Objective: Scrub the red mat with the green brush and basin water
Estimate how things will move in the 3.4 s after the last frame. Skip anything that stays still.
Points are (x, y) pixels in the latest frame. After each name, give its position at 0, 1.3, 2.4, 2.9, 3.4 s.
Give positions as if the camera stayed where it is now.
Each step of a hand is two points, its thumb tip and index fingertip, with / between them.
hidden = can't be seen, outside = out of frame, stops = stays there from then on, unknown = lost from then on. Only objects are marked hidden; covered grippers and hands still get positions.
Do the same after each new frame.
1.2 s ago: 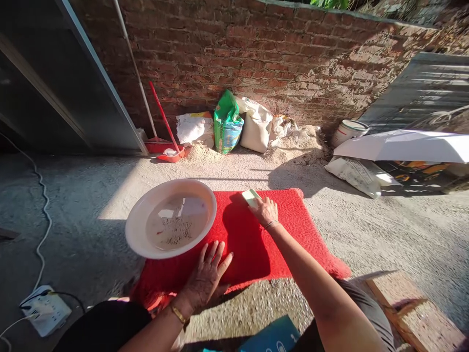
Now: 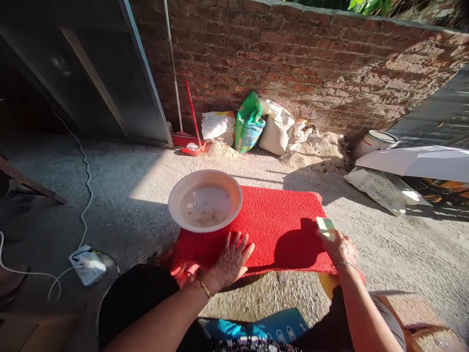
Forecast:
pale green scrub brush: (326, 229) (266, 225) (356, 282) (312, 277) (311, 275)
left hand: (246, 268)/(253, 247) (254, 301)/(250, 294) (232, 299)/(234, 297) (230, 295)/(233, 294) (230, 296)/(233, 295)
right hand: (317, 230)/(326, 230) (261, 235)/(269, 234) (337, 286)/(350, 292) (309, 276)/(308, 281) (306, 271)/(306, 280)

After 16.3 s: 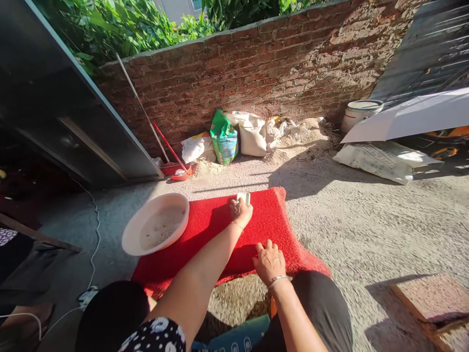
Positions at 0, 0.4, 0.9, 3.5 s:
pale green scrub brush: (243, 200) (261, 194) (303, 212) (258, 223)
left hand: (250, 206)/(242, 201) (267, 198)/(259, 195) (302, 221)/(297, 211) (249, 229)/(247, 217)
right hand: (256, 257)/(257, 250) (255, 257)/(256, 250) (260, 254)/(259, 253) (293, 240)/(292, 241)

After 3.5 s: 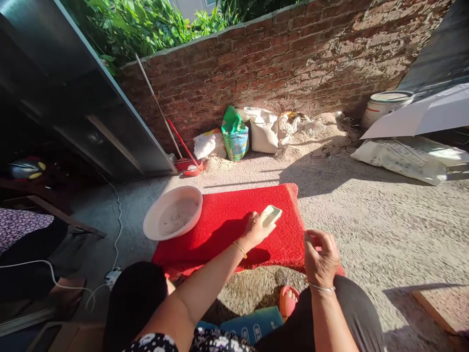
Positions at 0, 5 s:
left hand: (261, 222)/(258, 211) (199, 269)/(204, 249)

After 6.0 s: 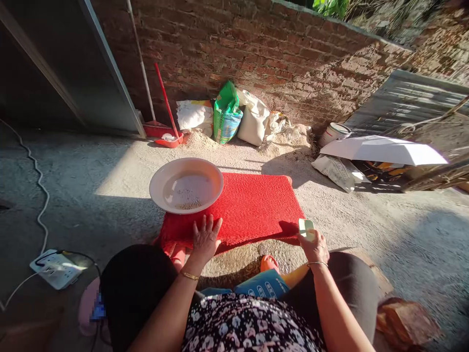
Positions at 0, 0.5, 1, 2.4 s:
pale green scrub brush: (306, 230) (220, 217) (298, 213) (298, 229)
left hand: (216, 239)/(220, 219) (207, 239)/(204, 218) (210, 237)/(204, 218) (190, 216)/(192, 218)
right hand: (296, 232)/(305, 231) (220, 226)/(220, 216) (292, 215)/(298, 213) (295, 237)/(296, 234)

